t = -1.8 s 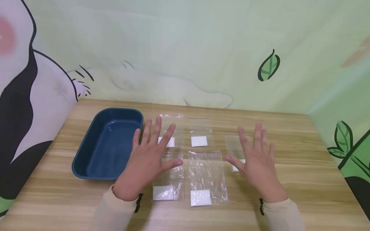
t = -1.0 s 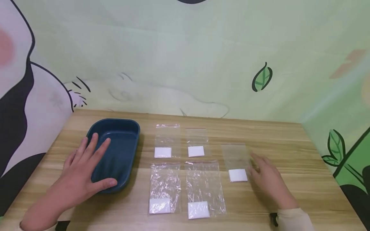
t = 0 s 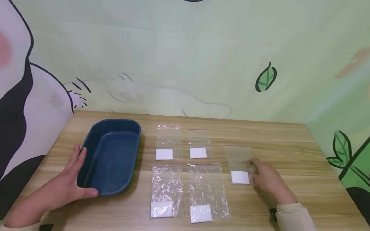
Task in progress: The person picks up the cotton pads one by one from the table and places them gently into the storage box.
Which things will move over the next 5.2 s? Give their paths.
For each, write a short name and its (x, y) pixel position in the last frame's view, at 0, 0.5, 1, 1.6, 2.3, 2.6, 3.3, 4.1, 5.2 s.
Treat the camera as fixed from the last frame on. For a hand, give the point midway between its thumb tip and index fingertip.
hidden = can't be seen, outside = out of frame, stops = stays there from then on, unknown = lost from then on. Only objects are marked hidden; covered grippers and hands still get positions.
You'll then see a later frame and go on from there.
small clear zip bag with cotton pad: (240, 165) (241, 164) (242, 164) (239, 159) (240, 158) (245, 158) (239, 159) (226, 159) (184, 145)
right hand: (243, 164) (248, 161) (244, 162) (239, 159) (241, 154) (244, 149) (242, 149) (228, 150) (189, 138)

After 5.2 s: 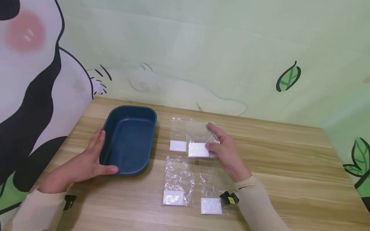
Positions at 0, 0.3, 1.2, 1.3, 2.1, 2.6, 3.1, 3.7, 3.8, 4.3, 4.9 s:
small clear zip bag with cotton pad: (202, 139) (183, 136) (158, 133) (158, 131) (128, 132) (130, 134) (131, 135) stops
right hand: (203, 133) (187, 129) (164, 129) (163, 128) (133, 125) (130, 127) (134, 127) (131, 127) (130, 127) (132, 122) (146, 119)

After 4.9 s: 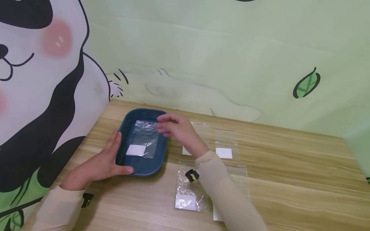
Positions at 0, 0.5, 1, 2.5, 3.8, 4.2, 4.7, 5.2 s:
small clear zip bag with cotton pad: (227, 144) (227, 144) (227, 144) (227, 144) (234, 138) (237, 140) (235, 138) (234, 134)
right hand: (160, 122) (209, 124) (239, 141) (232, 151) (234, 139) (231, 140) (230, 137) (230, 134)

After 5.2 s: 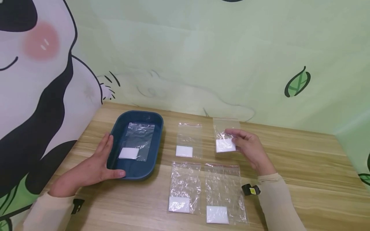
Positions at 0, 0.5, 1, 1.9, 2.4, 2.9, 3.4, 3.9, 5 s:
small clear zip bag with cotton pad: (227, 135) (220, 132) (213, 128) (197, 125) (186, 123) (164, 127) (148, 132) (138, 139) (137, 140)
right hand: (224, 134) (219, 133) (211, 128) (200, 123) (188, 121) (167, 125) (151, 129) (139, 134) (138, 134)

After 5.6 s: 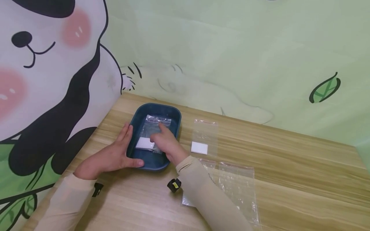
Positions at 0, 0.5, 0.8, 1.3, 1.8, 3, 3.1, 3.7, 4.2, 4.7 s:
right hand: (155, 129) (155, 129) (154, 129) (155, 128) (154, 129) (152, 128) (156, 130) (217, 143) (247, 167) (244, 179)

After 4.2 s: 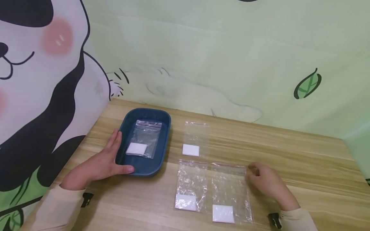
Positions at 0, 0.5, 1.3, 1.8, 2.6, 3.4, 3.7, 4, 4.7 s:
large clear zip bag with cotton pad: (231, 193) (231, 193) (229, 175) (233, 168) (238, 161) (233, 149) (221, 141) (211, 134) (185, 124)
right hand: (239, 165) (237, 177) (228, 167) (233, 161) (239, 153) (234, 142) (223, 134) (213, 127) (189, 120)

